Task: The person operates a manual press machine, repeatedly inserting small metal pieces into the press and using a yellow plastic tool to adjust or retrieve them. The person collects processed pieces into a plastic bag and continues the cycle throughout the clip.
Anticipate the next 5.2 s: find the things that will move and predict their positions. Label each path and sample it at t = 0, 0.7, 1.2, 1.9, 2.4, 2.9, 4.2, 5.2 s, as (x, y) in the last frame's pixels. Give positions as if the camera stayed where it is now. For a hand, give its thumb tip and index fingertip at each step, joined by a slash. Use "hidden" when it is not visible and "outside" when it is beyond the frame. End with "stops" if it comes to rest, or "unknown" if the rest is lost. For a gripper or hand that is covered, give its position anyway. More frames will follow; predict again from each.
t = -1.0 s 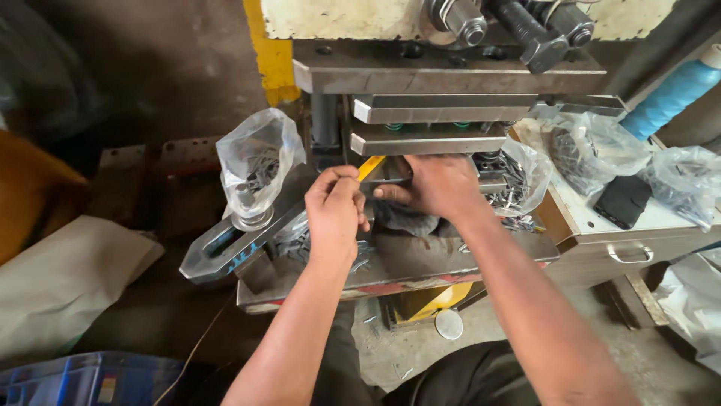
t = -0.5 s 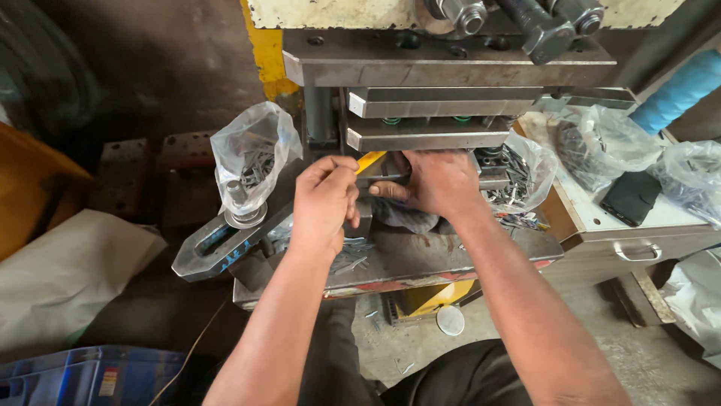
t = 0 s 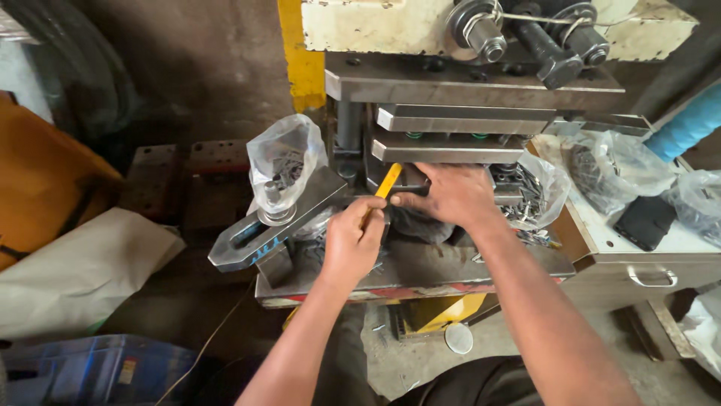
yellow plastic tool: (389, 182) (225, 131) (230, 139) (235, 137) (230, 137) (230, 141) (232, 141) hidden
left hand: (378, 212)/(382, 205) (223, 156)/(226, 151) (230, 162)/(234, 158) (239, 164)/(242, 160) (237, 162)/(240, 159) (233, 164)/(236, 160) (237, 166)/(240, 163) (231, 158)/(234, 182)
right hand: (391, 203)/(406, 150) (383, 202)/(387, 164) (394, 182)/(393, 170) (388, 192)/(383, 178) (315, 171)/(308, 146) (410, 205)/(403, 177) (392, 195)/(419, 144) (413, 309)/(416, 294)

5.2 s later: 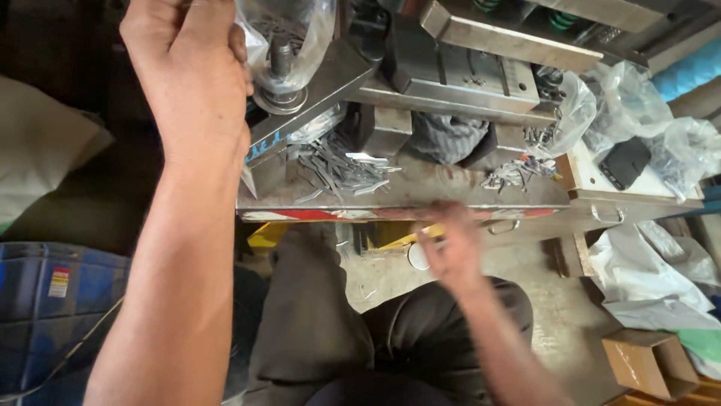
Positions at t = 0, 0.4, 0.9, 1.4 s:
left hand: outside/(227, 25) outside/(218, 6) outside/(228, 12) outside
right hand: (418, 228)/(423, 213) (384, 298)/(384, 288) (387, 229)/(391, 220) (365, 328)/(368, 313)

